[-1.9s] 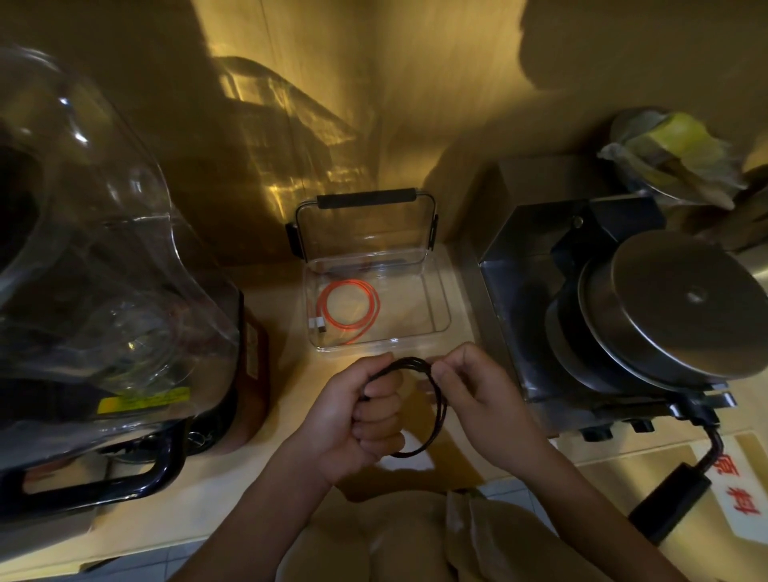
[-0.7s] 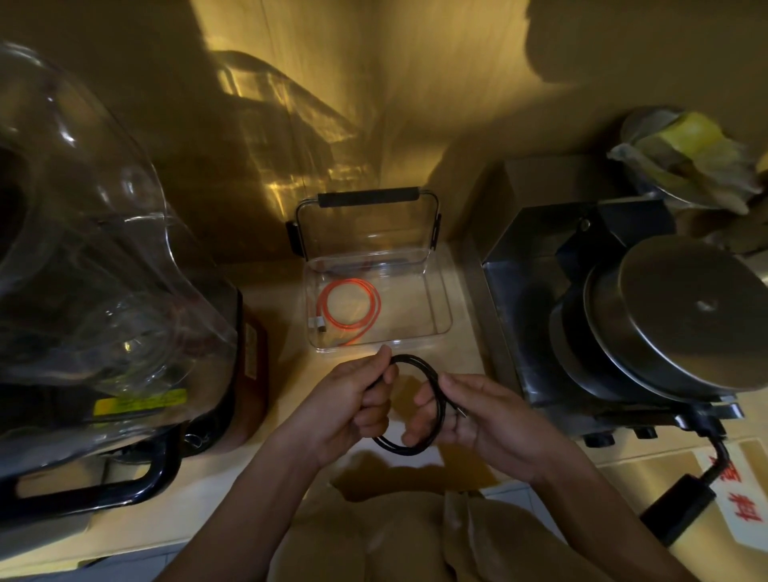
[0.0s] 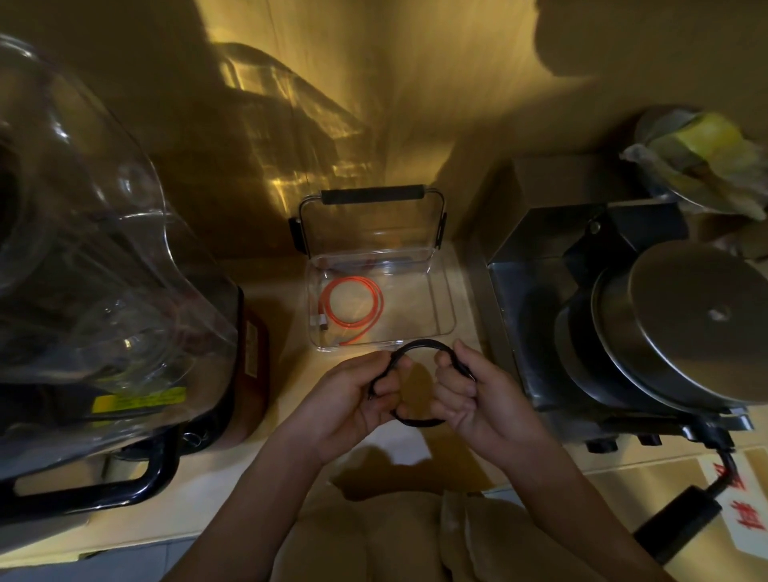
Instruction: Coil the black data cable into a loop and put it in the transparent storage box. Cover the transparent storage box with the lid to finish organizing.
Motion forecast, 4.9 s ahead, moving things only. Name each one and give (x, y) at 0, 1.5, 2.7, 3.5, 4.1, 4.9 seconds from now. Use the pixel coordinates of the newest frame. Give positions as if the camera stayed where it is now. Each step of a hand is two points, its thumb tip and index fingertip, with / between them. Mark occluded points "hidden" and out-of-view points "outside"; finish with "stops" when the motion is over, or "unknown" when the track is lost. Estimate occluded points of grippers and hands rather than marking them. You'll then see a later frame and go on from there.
black data cable: (419, 382) (403, 309) (406, 297) stops
left hand: (391, 353)/(416, 366) (379, 295)/(384, 287) (384, 287)/(388, 280) (366, 287)/(375, 288) (319, 283)/(326, 285) (298, 209)/(299, 215)
right hand: (450, 342)/(440, 363) (431, 306)/(417, 292) (418, 290)/(426, 268) (431, 280)/(418, 283) (444, 272)/(439, 272) (440, 210)/(432, 209)

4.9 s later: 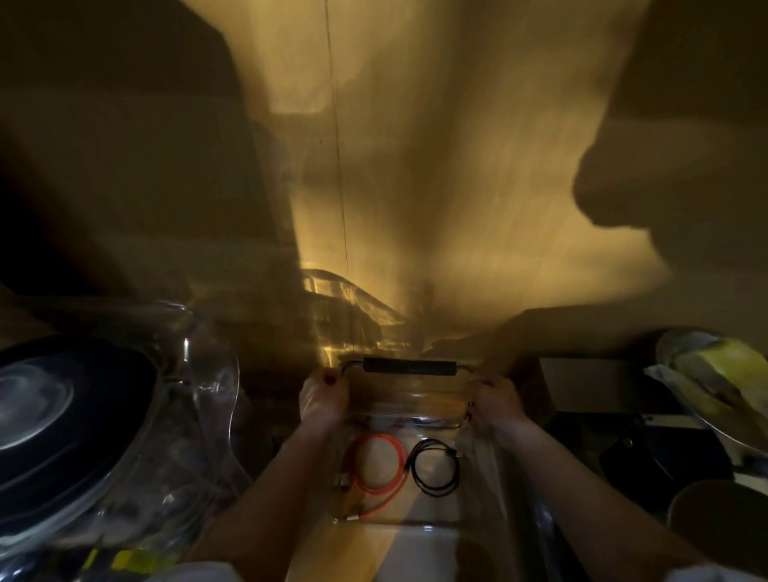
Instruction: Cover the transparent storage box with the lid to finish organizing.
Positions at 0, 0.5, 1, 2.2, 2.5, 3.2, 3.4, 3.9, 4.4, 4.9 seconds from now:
transparent lid with black latches: (406, 394) (407, 394) (408, 393) (419, 413) (414, 427) (397, 442) (402, 447) (402, 457) (407, 465) (406, 468)
left hand: (341, 374)/(341, 377) (371, 365)/(371, 376) (378, 373)/(380, 379) (360, 409)/(360, 420) (376, 453)/(367, 440) (355, 507)/(355, 473) (356, 511)/(355, 478) (353, 518)/(355, 486) (365, 535)/(342, 495) (366, 558)/(339, 472)
right hand: (470, 390)/(462, 387) (453, 383)/(449, 384) (452, 382)/(442, 376) (468, 448)/(463, 465) (469, 490)/(462, 505) (473, 494)/(479, 476) (480, 487)/(470, 479) (480, 489)/(488, 482) (485, 492)/(490, 495) (483, 491)/(484, 493)

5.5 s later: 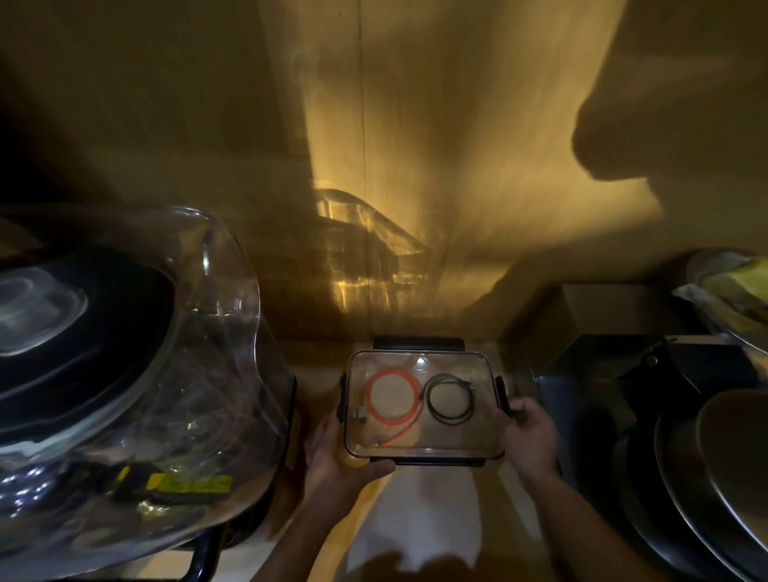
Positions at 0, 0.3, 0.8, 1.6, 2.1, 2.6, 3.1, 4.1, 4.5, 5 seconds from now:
transparent lid with black latches: (424, 404) (424, 402) (425, 396) (430, 422) (432, 423) (432, 437) stops
transparent storage box: (422, 407) (423, 405) (424, 401) (430, 425) (431, 426) (431, 440) stops
left hand: (398, 467)/(349, 402) (398, 461)/(351, 398) (401, 452)/(361, 397) (403, 487)/(357, 407) (404, 485)/(370, 409) (401, 504)/(368, 426) (405, 508)/(360, 416) (396, 504)/(375, 434) (402, 505)/(372, 427) (398, 507)/(376, 457)
right hand: (494, 416)/(498, 414) (494, 415)/(495, 411) (492, 408)/(497, 406) (503, 439)/(509, 439) (502, 438)/(510, 438) (503, 459)/(512, 449) (505, 453)/(519, 427) (506, 453)/(495, 449) stops

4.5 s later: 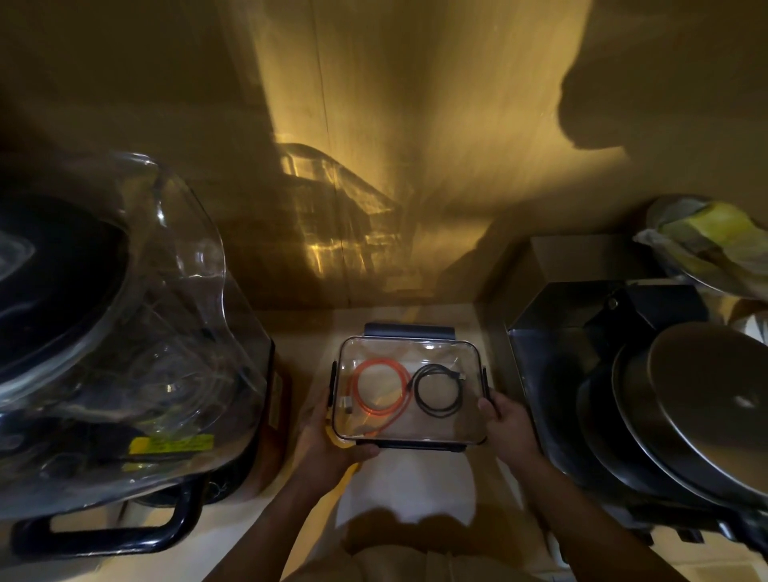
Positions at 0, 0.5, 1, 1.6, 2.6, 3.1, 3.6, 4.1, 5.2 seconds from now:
left hand: (382, 452)/(351, 382) (379, 455)/(356, 412) (390, 437)/(358, 379) (388, 443)/(358, 372) (390, 448)/(358, 371) (394, 407)/(372, 351) (381, 410)/(375, 326) (387, 411)/(377, 326) (383, 431)/(384, 409)
right hand: (481, 402)/(472, 397) (482, 400)/(471, 395) (463, 403)/(479, 371) (444, 442)/(468, 375) (435, 457)/(470, 375) (433, 417)/(451, 350) (453, 405)/(443, 325) (449, 412)/(440, 330) (450, 427)/(450, 399)

